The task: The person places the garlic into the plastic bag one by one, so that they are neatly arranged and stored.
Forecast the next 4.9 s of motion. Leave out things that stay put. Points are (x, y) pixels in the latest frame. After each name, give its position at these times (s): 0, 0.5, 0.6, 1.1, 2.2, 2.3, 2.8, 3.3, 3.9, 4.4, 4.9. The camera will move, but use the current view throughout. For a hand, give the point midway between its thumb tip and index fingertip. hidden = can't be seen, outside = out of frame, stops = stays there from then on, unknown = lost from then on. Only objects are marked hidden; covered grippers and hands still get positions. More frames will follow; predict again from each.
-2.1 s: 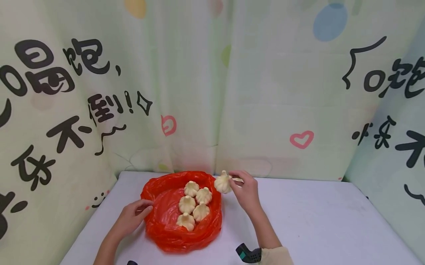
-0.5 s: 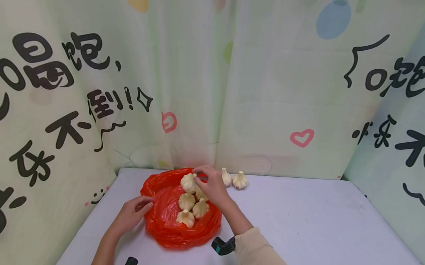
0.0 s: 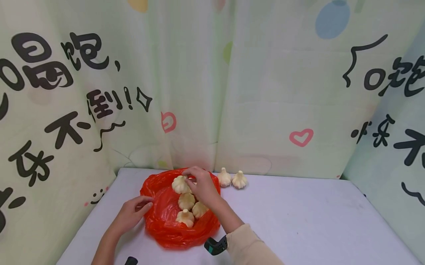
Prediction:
white garlic bulb: (181, 185) (176, 185) (175, 186) (172, 189) (175, 191) stops
right hand: (190, 176) (184, 177) (183, 177) (179, 180) (190, 175) (194, 174) (214, 170) (233, 170) (243, 173) (243, 174) (247, 174)

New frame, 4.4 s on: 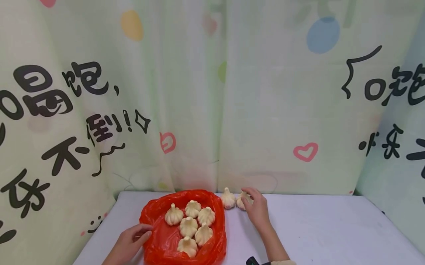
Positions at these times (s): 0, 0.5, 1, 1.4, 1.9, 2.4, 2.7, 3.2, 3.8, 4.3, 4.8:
white garlic bulb: (243, 202) (245, 204) (241, 199) (237, 198) (221, 200) (187, 209) (174, 216) (167, 227) (170, 235) (166, 241) (166, 240)
right hand: (247, 192) (251, 192) (249, 188) (247, 187) (230, 189) (199, 198) (184, 204) (177, 214) (173, 223) (171, 230) (174, 223)

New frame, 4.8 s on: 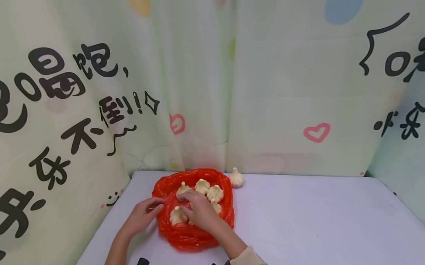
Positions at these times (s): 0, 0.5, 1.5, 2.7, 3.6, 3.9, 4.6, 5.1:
white garlic bulb: (236, 178) (236, 178) (236, 178) (234, 176) (208, 175) (196, 180) (181, 193) (178, 197)
right hand: (185, 201) (215, 181) (240, 169) (240, 169) (218, 169) (207, 172) (189, 185) (186, 189)

